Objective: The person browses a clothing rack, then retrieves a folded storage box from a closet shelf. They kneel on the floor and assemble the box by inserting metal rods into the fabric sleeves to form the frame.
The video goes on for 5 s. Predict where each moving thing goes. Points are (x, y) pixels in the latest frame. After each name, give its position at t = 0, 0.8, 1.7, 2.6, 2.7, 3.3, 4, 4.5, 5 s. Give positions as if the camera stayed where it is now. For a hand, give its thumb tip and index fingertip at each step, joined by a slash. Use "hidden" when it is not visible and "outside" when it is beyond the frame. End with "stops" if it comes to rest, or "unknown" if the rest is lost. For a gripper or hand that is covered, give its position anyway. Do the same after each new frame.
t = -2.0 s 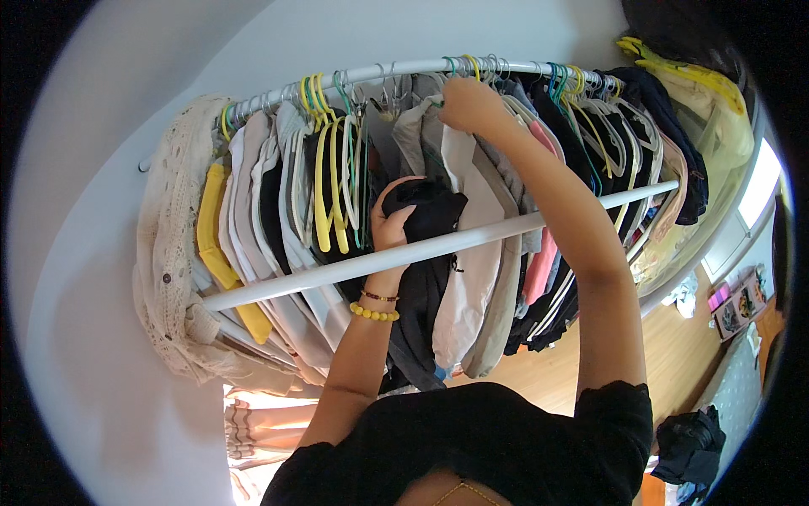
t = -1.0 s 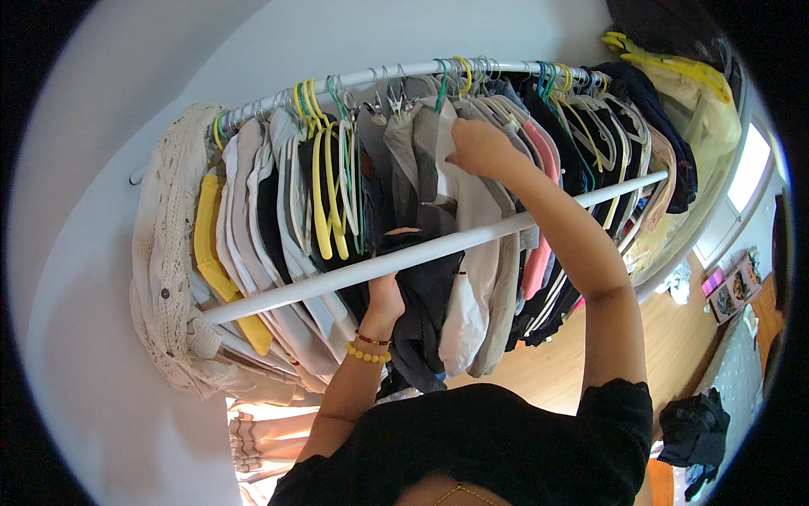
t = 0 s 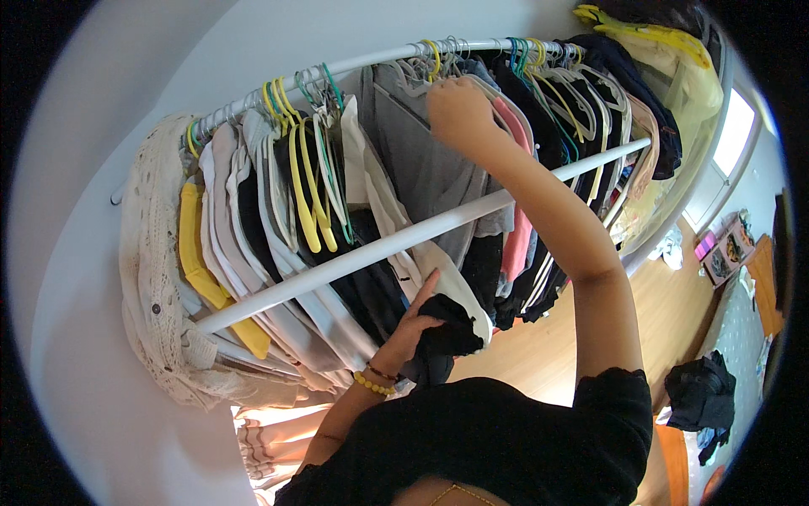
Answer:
black skirt: (445, 333) (446, 360) (438, 330) (428, 342) (435, 343) (442, 358) (447, 350) (435, 341) (439, 342)
gray T-shirt: (423, 158) (440, 158) (435, 163) (435, 163) (445, 168) (389, 186) (409, 209) (410, 199) (410, 199)
black top on yellow hanger: hidden (469, 266) (469, 266) (469, 266) (469, 266) (469, 266) (421, 158) (401, 184) (401, 184)
dark brown top: hidden hidden hidden (514, 153) (514, 153) (514, 153) (514, 153) (475, 159) (459, 159)
cream top: hidden hidden hidden hidden hidden (516, 184) (516, 184) (542, 180) (533, 169)
pink top: (518, 215) (518, 215) (518, 215) (518, 215) (518, 215) (518, 215) (518, 215) (565, 160) (504, 158)
left hand: (440, 323)/(441, 273) (441, 345)/(467, 305) (425, 307)/(412, 258) (415, 317)/(411, 271) (423, 319)/(430, 278) (420, 297)/(425, 274) (448, 316)/(455, 278) (416, 293)/(401, 245) (424, 295)/(410, 248)
right hand: (438, 106)/(439, 98) (459, 96)/(458, 80) (486, 148)/(475, 127) (466, 262)/(466, 257) (509, 237)/(522, 223) (389, 293)/(367, 269) (413, 232)/(404, 202) (529, 185)/(545, 172) (513, 189)/(528, 176)

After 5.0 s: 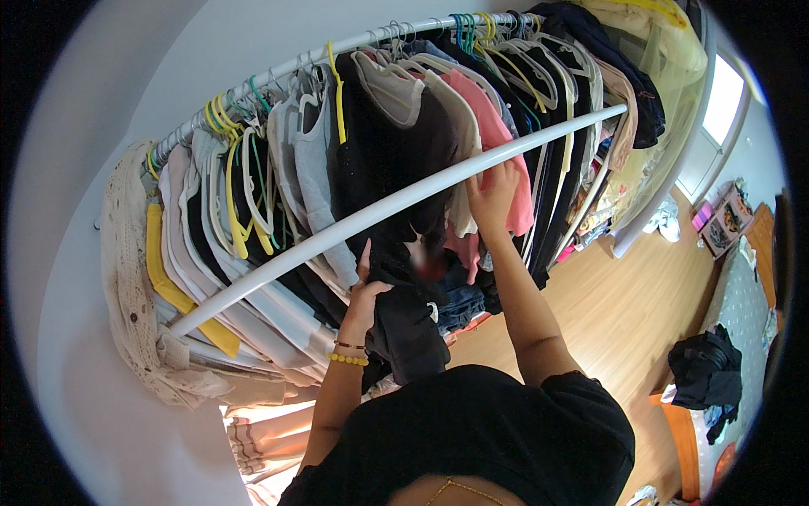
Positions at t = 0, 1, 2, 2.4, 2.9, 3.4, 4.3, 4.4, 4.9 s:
black skirt: (407, 333) (412, 330) (420, 340) (425, 340) (427, 336) (429, 330) (425, 330) (430, 328) (432, 331)
black top on yellow hanger: (358, 177) (312, 167) (379, 196) stops
dark brown top: (411, 145) (324, 180) (360, 156) (360, 156) (360, 156) hidden hidden hidden hidden
cream top: (464, 145) (353, 138) (420, 192) (420, 192) (420, 192) (362, 193) (357, 202) stops
pink top: (496, 145) (496, 145) (496, 145) (415, 124) (393, 132) (357, 171) (369, 159) stops
denim jacket with pearls: (462, 193) (462, 193) (462, 193) (455, 106) (433, 112) (393, 129) (408, 165) stops
black sweater: (501, 122) (501, 122) (501, 122) (501, 122) (501, 122) (501, 122) (418, 126) (406, 123) (437, 164)
left hand: (388, 286)/(373, 240) (395, 292)/(380, 245) (415, 314)/(424, 294) (421, 315)/(434, 291) (423, 312)/(432, 284) (421, 306)/(426, 265) (414, 302)/(413, 266) (418, 299)/(421, 266) (423, 303)/(440, 289)
right hand: (472, 169)/(486, 154) (354, 195)/(348, 175) (474, 196)/(478, 179) (438, 185)/(445, 164) (402, 159)/(419, 125) (373, 192)/(365, 155) (395, 176)/(390, 164) (400, 178)/(393, 161) (483, 267)/(464, 272)

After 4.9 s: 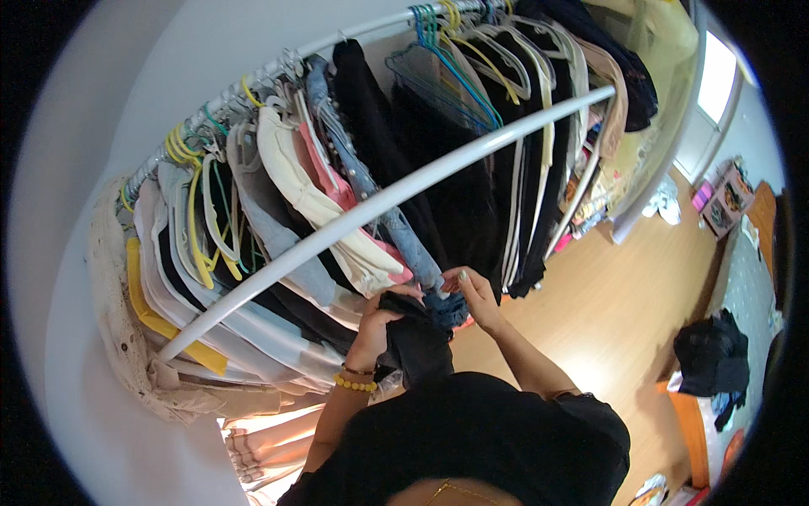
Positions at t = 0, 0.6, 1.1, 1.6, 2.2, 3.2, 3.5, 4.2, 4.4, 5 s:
black skirt: (415, 339) (438, 361) (539, 362) (631, 353) (724, 342) (747, 324) (747, 324) hidden hidden hidden
left hand: (398, 315)/(417, 299) (416, 339)/(427, 325) (550, 321)/(552, 312) (686, 326)/(692, 321) (693, 251)/(695, 251) (715, 211)/(714, 207) (727, 215)/(729, 210) (693, 162)/(690, 158) (696, 140)/(694, 138) (703, 62)/(704, 58)
right hand: (463, 272)/(444, 277) (468, 365)/(465, 351) (593, 361)/(593, 352) (640, 351)/(645, 336) (760, 344)/(758, 349) (701, 252)/(698, 255) (706, 201)/(702, 198) (716, 154)/(713, 154) (714, 124)/(712, 125) (702, 41)/(704, 38)

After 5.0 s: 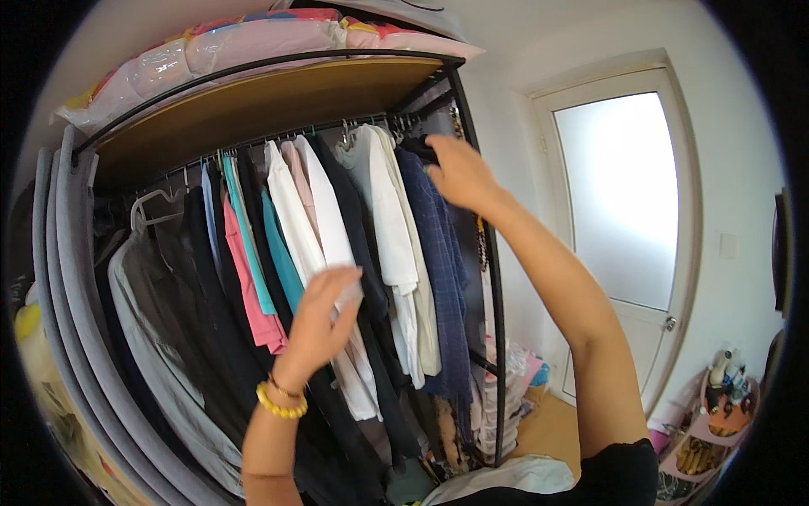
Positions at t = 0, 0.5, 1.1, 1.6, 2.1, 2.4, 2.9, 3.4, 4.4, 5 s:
translucent foldable storage box: (411, 15) (411, 15) (378, 18) (375, 25) (373, 21) (368, 17) (396, 18) (559, 78) (490, 368) (423, 463)
metal wire support frame: hidden hidden hidden hidden hidden hidden hidden hidden (533, 349) (502, 431)
left hand: (350, 303)/(357, 274) (307, 69)/(320, 32) (279, 79)/(284, 50) (285, 76)/(285, 49) (285, 76)/(285, 47) (286, 77)/(286, 47) (284, 81)/(283, 44) (328, 34)/(343, 53) outside/(365, 505) unknown
right hand: (433, 166)/(435, 145) (391, 29)/(401, 11) (350, 9)/(354, 8) (358, 13)/(358, 8) (366, 9)/(367, 6) (399, 2)/outside outside (478, 73)/(481, 66) outside outside

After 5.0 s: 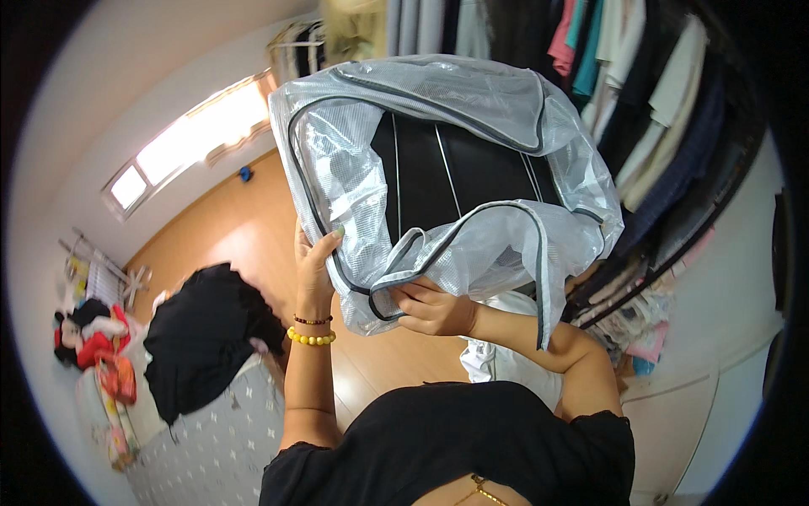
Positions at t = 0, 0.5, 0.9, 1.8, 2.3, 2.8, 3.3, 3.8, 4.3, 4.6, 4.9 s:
translucent foldable storage box: (445, 183) (365, 239) (345, 261) (299, 201) (272, 184) (258, 186) (255, 205) (264, 230) (272, 247) (274, 249) (274, 238)
metal wire support frame: (449, 171) (364, 226) (331, 246) hidden hidden hidden hidden (256, 224) (265, 246) (266, 247) (265, 241)
left hand: (337, 234)/(325, 205) (318, 290)/(297, 276) (316, 298)/(299, 291) (285, 222)/(274, 222) (264, 200)/(255, 201) (253, 200)/(245, 204) (256, 220)/(249, 226) (266, 257)/(260, 261) (271, 284)/(267, 287) (279, 291)/(274, 294) (281, 288)/(276, 291)
right hand: (407, 314)/(414, 312) (395, 318)/(394, 312) (375, 307)/(374, 302) (321, 213)/(319, 211) (292, 187)/(290, 187) (277, 183)/(275, 183) (275, 200)/(273, 201) (284, 230)/(280, 233) (278, 224)/(272, 221) (279, 213)/(280, 214) (269, 195)/(267, 195)

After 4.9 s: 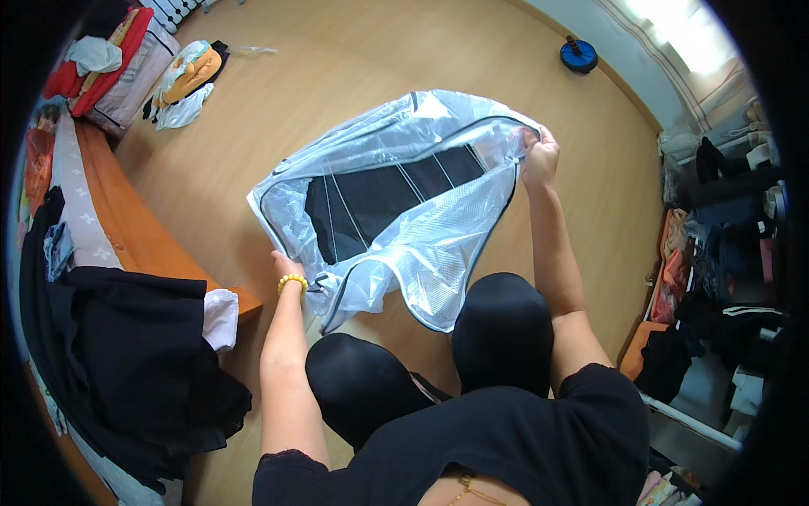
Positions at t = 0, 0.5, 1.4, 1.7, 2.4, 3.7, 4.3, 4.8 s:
translucent foldable storage box: (392, 205) (391, 204) (371, 207) (372, 205) (372, 209) (354, 203) (364, 197) (371, 203)
metal wire support frame: (349, 211) (388, 189) (328, 205) (350, 194) (340, 208) (252, 174) (255, 207) (232, 203)
left hand: (292, 263)/(281, 256) (253, 237)/(234, 231) (236, 242)/(217, 206) (239, 245)/(234, 218) (234, 243)/(227, 222) (237, 243)/(229, 235) (266, 242)/(270, 245) (243, 215)/(248, 212)
right hand: (523, 130)/(521, 124) (565, 144)/(564, 134) (346, 235)/(337, 215) (357, 224)/(348, 218) (358, 246)/(360, 253) (356, 83)/(387, 55) (365, 87)/(392, 54) (392, 145)/(397, 133)

